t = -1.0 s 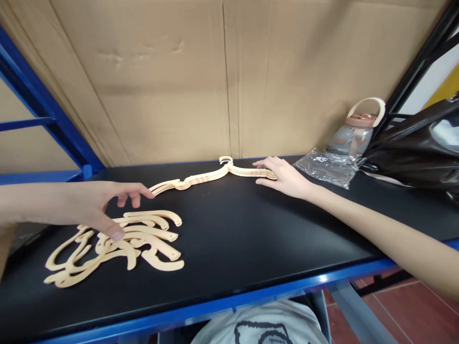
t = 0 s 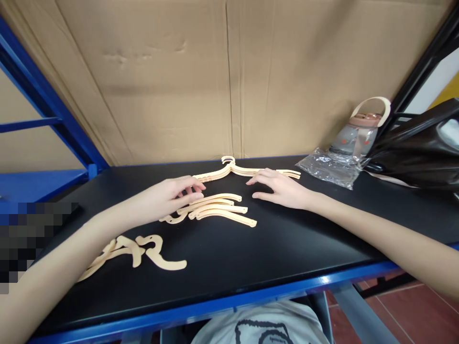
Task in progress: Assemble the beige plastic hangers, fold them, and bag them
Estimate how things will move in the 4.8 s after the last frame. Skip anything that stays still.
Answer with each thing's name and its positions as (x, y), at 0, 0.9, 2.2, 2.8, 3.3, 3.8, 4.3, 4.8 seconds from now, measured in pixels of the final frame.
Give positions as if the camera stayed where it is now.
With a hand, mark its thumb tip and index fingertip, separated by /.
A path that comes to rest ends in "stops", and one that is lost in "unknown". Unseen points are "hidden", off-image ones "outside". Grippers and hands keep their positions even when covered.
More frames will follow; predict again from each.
beige plastic hanger hook: hidden hidden (76, 245) (118, 241) (182, 180) (243, 199) (253, 189) (262, 179)
beige notched hanger end piece: (183, 213) (191, 210) (218, 208) stops
beige notched hanger end piece: (159, 260) (159, 260) (159, 260) (175, 246) (180, 248) stops
left hand: (205, 195)/(204, 192) (174, 215)/(165, 217) (132, 207)/(138, 200) (103, 259)/(118, 243) (179, 186)/(179, 196) (238, 199)/(235, 217) (241, 203)/(228, 213) (233, 201)/(216, 218)
right hand: (253, 195)/(247, 187) (251, 204)/(243, 197) (252, 202)/(249, 200) (252, 204)/(248, 201) (250, 208)/(247, 201) (246, 208)/(231, 196) (253, 186)/(243, 168) (250, 191)/(250, 198)

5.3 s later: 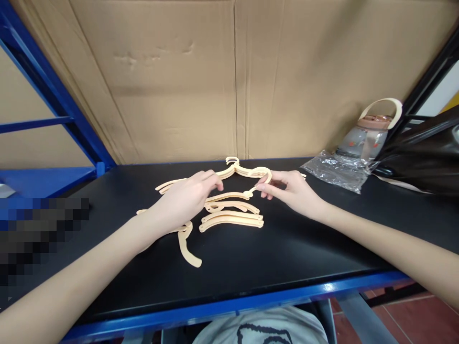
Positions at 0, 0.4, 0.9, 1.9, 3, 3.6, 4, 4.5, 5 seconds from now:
beige plastic hanger hook: (263, 179) (262, 181) (259, 184) (259, 184) (259, 185) (259, 184) stops
left hand: (215, 187)/(218, 196) (215, 189)/(219, 195) (211, 187)/(218, 194) (229, 199)/(235, 203) (206, 185)/(208, 191) (203, 189)/(204, 200) (217, 192)/(222, 199) (205, 196)/(206, 200) (223, 205)/(220, 208)
right hand: (256, 187)/(257, 192) (256, 189)/(260, 194) (255, 191)/(259, 197) (256, 191)/(258, 197) (256, 193)/(259, 198) (256, 193)/(259, 198) (256, 190)/(265, 200) stops

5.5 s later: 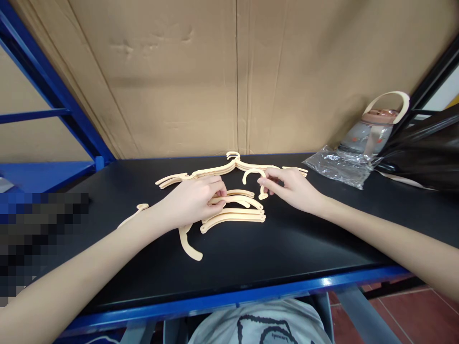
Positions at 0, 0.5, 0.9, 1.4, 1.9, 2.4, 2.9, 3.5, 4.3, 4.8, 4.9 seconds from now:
beige plastic hanger hook: (259, 178) (263, 173) (259, 177) (259, 182) (251, 198) (258, 189) (253, 182) (261, 193) (256, 193) stops
beige slotted hanger arm: (237, 199) (234, 196) (238, 191) (235, 190) (239, 207) (232, 195) (235, 191) (233, 194) (228, 192) (215, 208) (214, 213)
left hand: (222, 199)/(221, 200) (226, 194)/(225, 194) (231, 189)/(227, 189) (229, 190)/(224, 189) (249, 215)/(237, 216) (241, 198)/(224, 207) (235, 195)/(238, 192) (231, 191)/(232, 194) (223, 192)/(226, 197) (225, 195)/(223, 200) (225, 198)/(221, 204)
right hand: (259, 180)/(268, 191) (263, 172)/(269, 182) (256, 179)/(265, 190) (254, 192)/(259, 200) (248, 215)/(260, 213) (262, 182)/(259, 186) (264, 179)/(254, 184) (264, 182)/(255, 187) (262, 185)/(253, 188) (264, 186)/(253, 185) (266, 187)/(252, 185)

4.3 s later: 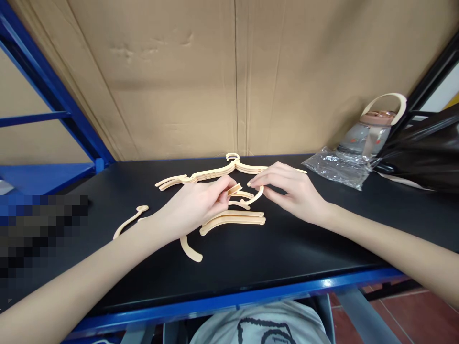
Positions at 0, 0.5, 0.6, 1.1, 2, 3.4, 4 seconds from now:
beige plastic hanger hook: (256, 195) (257, 191) (258, 192) (246, 227) (244, 217) (239, 219) (241, 203)
beige slotted hanger arm: (228, 194) (215, 210) (214, 214) (210, 229) (214, 229) (214, 233) (208, 228)
left hand: (223, 194)/(226, 198) (224, 196)/(223, 201) (224, 200)/(220, 206) (229, 204)/(223, 212) (231, 205)/(228, 211) (234, 205)/(229, 208) (244, 204)/(249, 215)
right hand: (262, 187)/(252, 190) (263, 187)/(253, 187) (265, 188)/(252, 187) (266, 221)/(249, 219) (255, 217)/(246, 212) (253, 220)/(245, 217) (254, 209)/(246, 193)

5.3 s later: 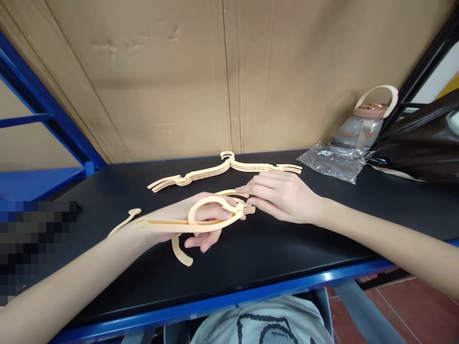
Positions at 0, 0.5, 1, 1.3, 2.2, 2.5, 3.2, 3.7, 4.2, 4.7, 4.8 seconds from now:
beige plastic hanger hook: (212, 205) (234, 171) (232, 166) (217, 167) (226, 202) (237, 190) (228, 153) (234, 162) (244, 174) (247, 184) (246, 184)
beige slotted hanger arm: (194, 226) (173, 210) (173, 207) (186, 221) (198, 194) (200, 187) (202, 197) (214, 200) hidden hidden hidden
beige slotted hanger arm: (229, 192) (229, 192) (237, 192) (246, 188) (258, 173) (288, 153) (272, 178) (274, 174) (270, 177) (273, 183) (272, 183)
left hand: (238, 213)/(242, 227) (235, 199)/(221, 220) (231, 195)/(221, 215) (228, 190)/(223, 206) (218, 169)/(225, 179) (213, 164)/(211, 178) (225, 178)/(228, 165) (235, 192)/(234, 192) (240, 202)/(240, 201) (241, 210)/(240, 211) (241, 210)/(239, 211)
right hand: (249, 202)/(240, 194) (249, 195)/(243, 193) (244, 192)/(244, 193) (253, 178)/(254, 181) (265, 154)/(269, 165) (290, 139)/(280, 149) (249, 188)/(255, 191) (248, 191)/(249, 195) (249, 196)/(246, 198) (252, 198)/(250, 208) (251, 197)/(249, 207)

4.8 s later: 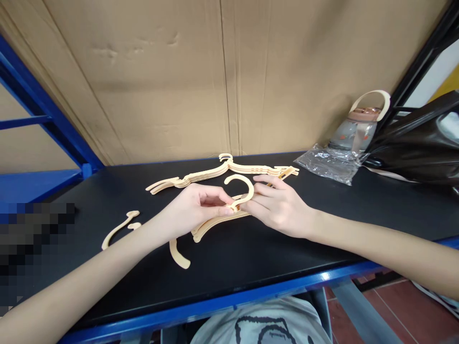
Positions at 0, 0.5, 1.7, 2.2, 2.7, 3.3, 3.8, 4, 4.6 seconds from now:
beige plastic hanger hook: (244, 186) (246, 182) (228, 203) (229, 202) (239, 181) (229, 149) (249, 138) (252, 144) (237, 170)
beige slotted hanger arm: hidden hidden (210, 212) (211, 213) (209, 210) (210, 194) (217, 177) (221, 183) (226, 194)
beige slotted hanger arm: (268, 185) (270, 181) (272, 188) (272, 194) (271, 193) (251, 188) (265, 172) (267, 172) (272, 123)
left hand: (238, 212)/(237, 212) (237, 206)/(237, 209) (237, 219)/(228, 221) (234, 216)/(226, 219) (236, 205)/(231, 208) (228, 187)/(228, 179) (215, 181)/(214, 187) (217, 185)/(211, 196) (230, 195)/(225, 205)
right hand: (249, 199)/(247, 209) (248, 196)/(246, 205) (246, 208)/(251, 214) (244, 210)/(250, 216) (243, 206)/(250, 207) (247, 190)/(252, 196) (255, 172)/(265, 182) (257, 174)/(259, 161) (246, 191)/(236, 166)

